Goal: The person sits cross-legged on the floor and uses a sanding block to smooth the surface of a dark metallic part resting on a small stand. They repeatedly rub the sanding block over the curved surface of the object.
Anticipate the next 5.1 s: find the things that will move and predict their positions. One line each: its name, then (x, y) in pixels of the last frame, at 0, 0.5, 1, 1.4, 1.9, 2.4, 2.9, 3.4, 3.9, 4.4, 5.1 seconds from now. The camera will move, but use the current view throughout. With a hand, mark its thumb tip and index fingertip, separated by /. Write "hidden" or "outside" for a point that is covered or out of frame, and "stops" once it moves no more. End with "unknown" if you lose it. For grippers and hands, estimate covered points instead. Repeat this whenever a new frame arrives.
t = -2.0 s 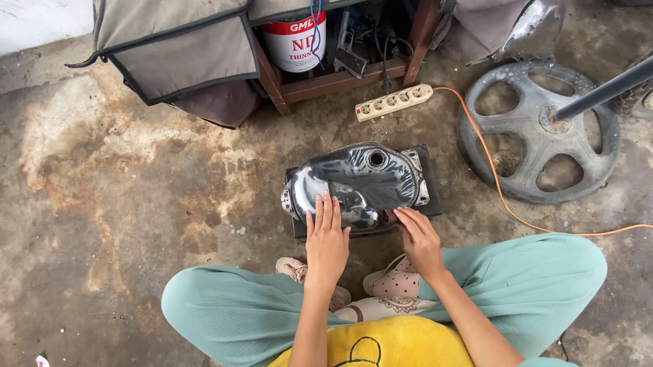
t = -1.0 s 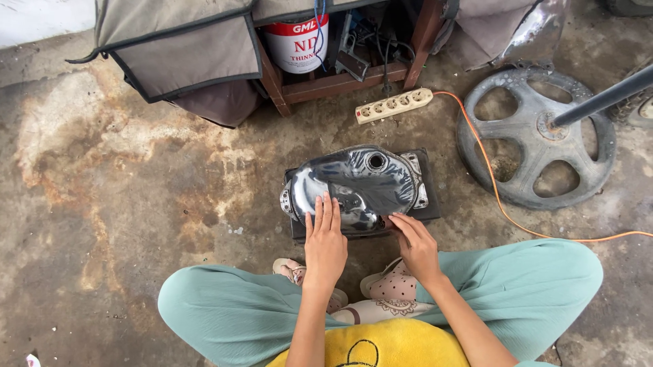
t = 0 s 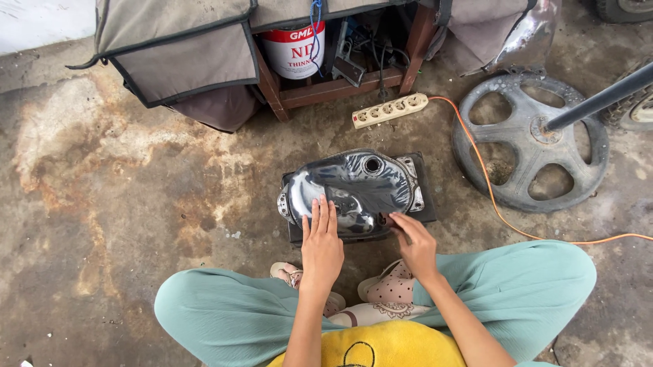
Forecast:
reddish-brown sanding block: (389, 219) (370, 233) (366, 232) (356, 239) (362, 238) (369, 232) (390, 222) (395, 220) (388, 230) (367, 235) (373, 228)
right hand: (396, 226)/(390, 215) (380, 232)/(373, 226) (381, 230)/(370, 226) (371, 238)/(359, 233) (376, 237)/(365, 231) (378, 235)/(370, 226) (394, 230)/(390, 218) (397, 227)/(395, 214) (398, 230)/(389, 227) (383, 232)/(370, 230) (382, 229)/(376, 224)

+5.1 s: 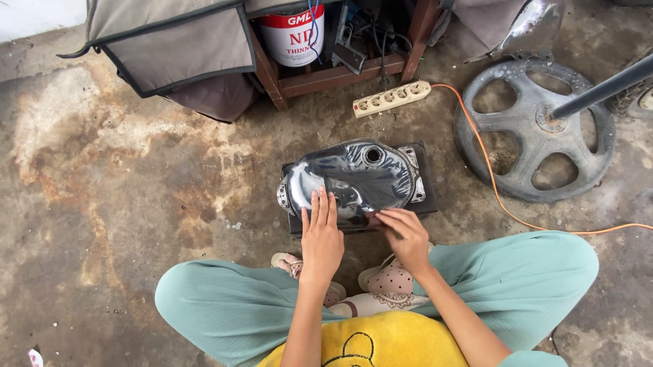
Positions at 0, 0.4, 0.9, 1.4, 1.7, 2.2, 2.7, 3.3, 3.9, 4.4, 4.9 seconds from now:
reddish-brown sanding block: (374, 219) (360, 227) (363, 225) (367, 222) (393, 214) (394, 214) (395, 212) (371, 220) (365, 219) (370, 215) (370, 212)
right hand: (383, 220)/(378, 215) (373, 226)/(365, 224) (376, 226)/(367, 221) (378, 228)/(372, 219) (397, 222)/(398, 211) (397, 221)/(398, 209) (399, 220)/(398, 207) (375, 226)/(371, 215) (376, 225)/(368, 214) (376, 222)/(372, 209) (376, 220)/(372, 205)

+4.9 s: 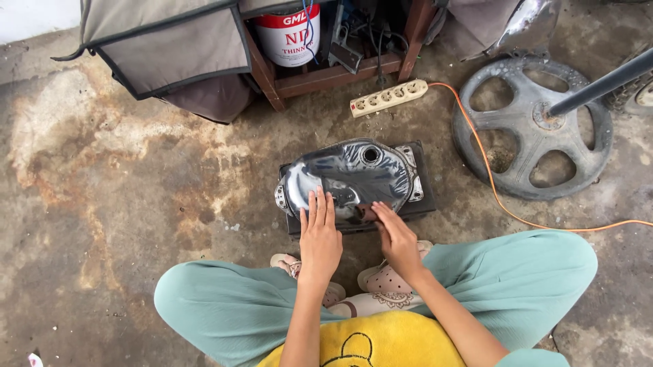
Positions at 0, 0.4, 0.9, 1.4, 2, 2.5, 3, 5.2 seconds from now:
reddish-brown sanding block: (368, 212) (364, 216) (371, 213) (376, 210) (361, 215) (363, 212) (371, 209) (635, 262)
right hand: (375, 220)/(370, 205) (372, 225)/(366, 209) (379, 221)/(372, 206) (384, 217)/(378, 200) (371, 224)/(362, 209) (375, 221)/(366, 207) (381, 217)/(374, 202) (645, 281)/(633, 242)

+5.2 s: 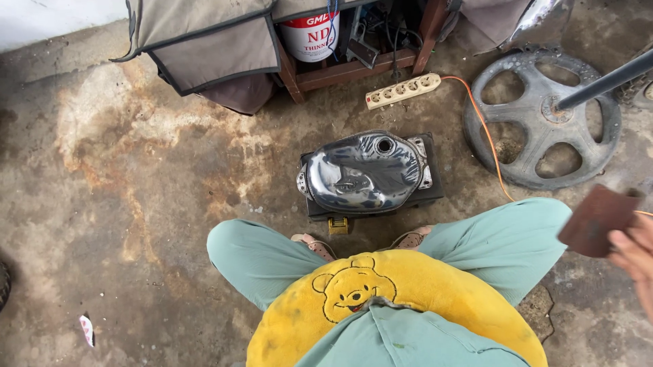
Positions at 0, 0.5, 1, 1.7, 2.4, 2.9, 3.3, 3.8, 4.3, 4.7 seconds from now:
reddish-brown sanding block: (598, 220) (508, 188) (434, 161) (373, 181) (374, 173) (368, 172) (371, 170) (373, 166) (364, 171) (370, 167)

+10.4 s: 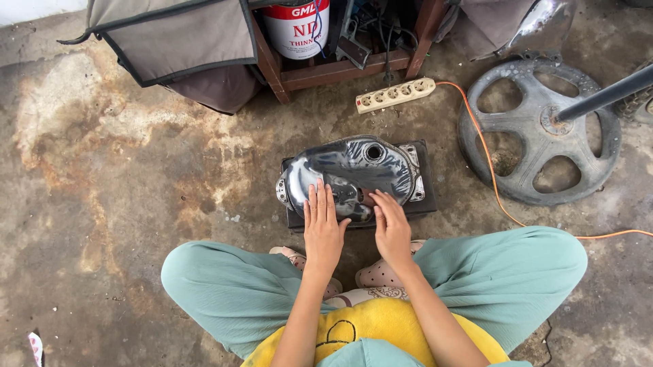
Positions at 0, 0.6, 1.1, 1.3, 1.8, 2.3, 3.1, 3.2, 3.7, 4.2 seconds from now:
reddish-brown sanding block: (369, 198) (379, 196) (378, 195) (367, 197) (366, 199) (372, 199) (368, 201) (376, 197) (384, 194) (383, 197)
right hand: (376, 206)/(369, 194) (386, 202)/(380, 191) (384, 204)/(379, 193) (375, 207)/(370, 194) (374, 208)/(367, 196) (379, 205)/(374, 194) (375, 208)/(370, 197) (382, 205)/(378, 195) (388, 203)/(385, 193) (388, 204)/(384, 193)

